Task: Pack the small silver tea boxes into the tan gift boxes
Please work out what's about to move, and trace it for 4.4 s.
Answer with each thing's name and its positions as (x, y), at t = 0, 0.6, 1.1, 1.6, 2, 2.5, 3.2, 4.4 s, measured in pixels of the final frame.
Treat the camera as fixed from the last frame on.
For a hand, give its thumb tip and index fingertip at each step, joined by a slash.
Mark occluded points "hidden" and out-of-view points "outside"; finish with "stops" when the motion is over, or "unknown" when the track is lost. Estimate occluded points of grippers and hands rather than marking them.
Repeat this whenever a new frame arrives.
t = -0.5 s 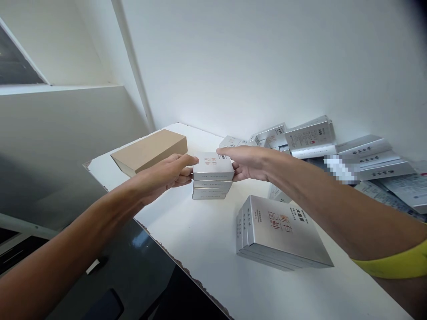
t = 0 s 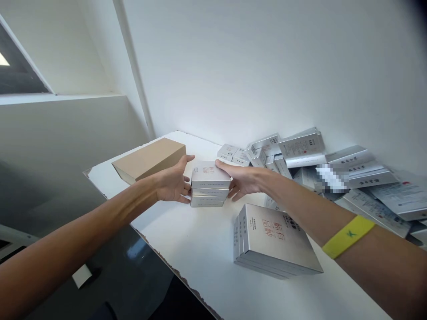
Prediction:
stack of small silver tea boxes: (209, 184) (214, 180) (419, 86) outside outside outside (315, 217) (262, 134)
left hand: (202, 156)/(205, 180) (214, 160)/(212, 171) unknown

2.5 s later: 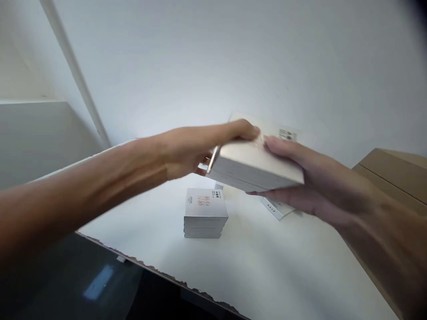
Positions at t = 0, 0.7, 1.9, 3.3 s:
stack of small silver tea boxes: (255, 162) (209, 181) (182, 135) (173, 172)
left hand: (256, 142)/(247, 148) (214, 148)/(211, 175) (187, 123)/(181, 124) (171, 188)/(170, 162)
right hand: (257, 130)/(237, 137) (210, 150)/(208, 176) (191, 111)/(186, 135) (183, 190)/(183, 158)

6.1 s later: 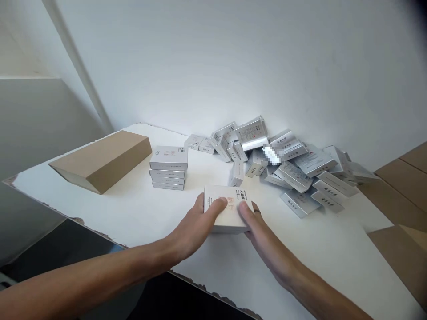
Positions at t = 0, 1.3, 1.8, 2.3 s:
stack of small silver tea boxes: (227, 209) (231, 233) (193, 124) (172, 136)
left hand: (224, 202)/(220, 190) (207, 287)/(218, 199) (193, 93)/(192, 117) (172, 104)/(168, 130)

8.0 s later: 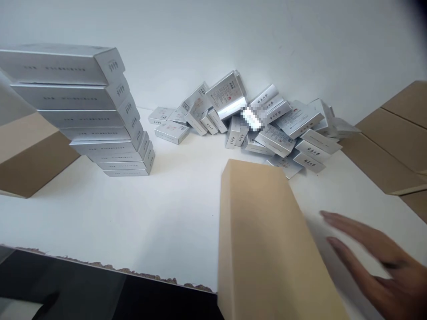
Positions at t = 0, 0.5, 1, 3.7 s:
stack of small silver tea boxes: (73, 92) (73, 92) (73, 92) (228, 196)
tan gift box: (270, 244) (271, 247) (252, 205) hidden

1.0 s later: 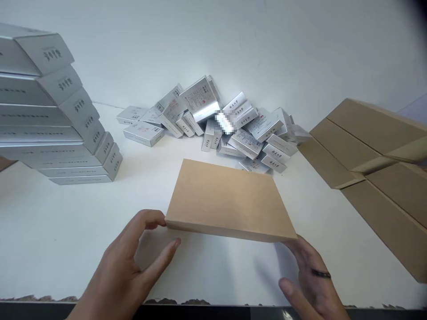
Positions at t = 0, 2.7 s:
stack of small silver tea boxes: (41, 93) (182, 209)
left hand: (172, 242)/(164, 223) (157, 308)/(195, 174)

